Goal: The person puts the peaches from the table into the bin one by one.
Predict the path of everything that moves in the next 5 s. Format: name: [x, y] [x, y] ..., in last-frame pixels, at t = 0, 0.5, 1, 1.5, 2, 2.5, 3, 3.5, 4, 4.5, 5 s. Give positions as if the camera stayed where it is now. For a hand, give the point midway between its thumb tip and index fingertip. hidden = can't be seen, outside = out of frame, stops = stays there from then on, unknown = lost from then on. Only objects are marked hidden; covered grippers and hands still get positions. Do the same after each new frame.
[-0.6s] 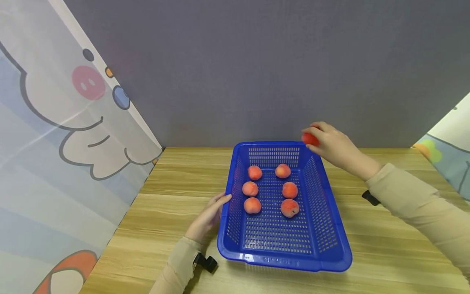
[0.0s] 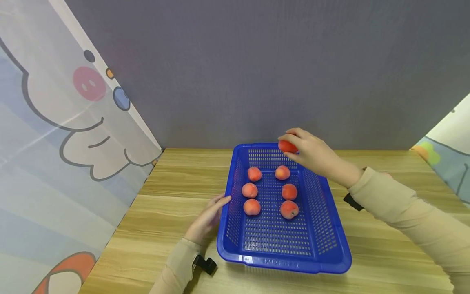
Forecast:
red peach: [288, 147] [268, 165] [257, 183] [251, 199] [248, 209] [246, 220] [247, 228] [248, 232] [248, 236] stops
right hand: [284, 148] [263, 169] [252, 189] [246, 204] [244, 217] [243, 229] [245, 237] [244, 241] [245, 244] stops

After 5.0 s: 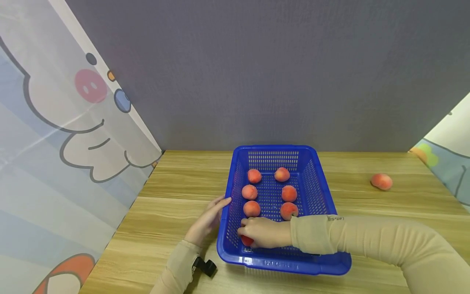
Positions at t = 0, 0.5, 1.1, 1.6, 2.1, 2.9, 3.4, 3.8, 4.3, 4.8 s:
right hand: [245, 248] [245, 247] [242, 236] [250, 210] [267, 187] [327, 153] [350, 150] [363, 154] [371, 162] [377, 169]

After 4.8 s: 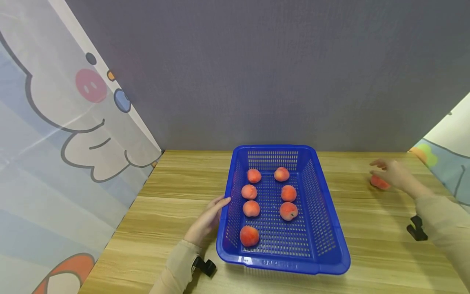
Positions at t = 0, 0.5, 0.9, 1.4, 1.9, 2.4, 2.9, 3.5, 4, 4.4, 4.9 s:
pinkish-red peach: [380, 182] [380, 182] [380, 181] [378, 179] [378, 179] [377, 179] [380, 171] [374, 159] [366, 154] [354, 154] [340, 159]
right hand: [377, 169] [381, 174] [383, 176] [383, 180] [382, 180] [382, 179] [383, 174] [379, 162] [369, 156] [358, 156] [343, 162]

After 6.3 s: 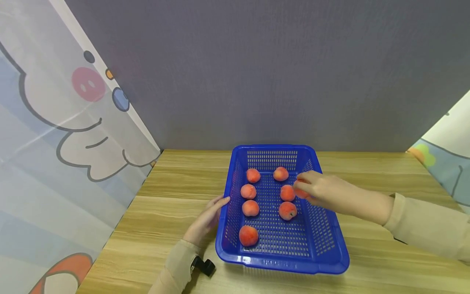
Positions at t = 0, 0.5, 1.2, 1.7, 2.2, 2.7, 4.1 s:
pinkish-red peach: [303, 189] [291, 210] [288, 230] [289, 239] [290, 243] [292, 245] hidden
right hand: [306, 195] [295, 213] [290, 235] [290, 245] [291, 249] [291, 249] unknown

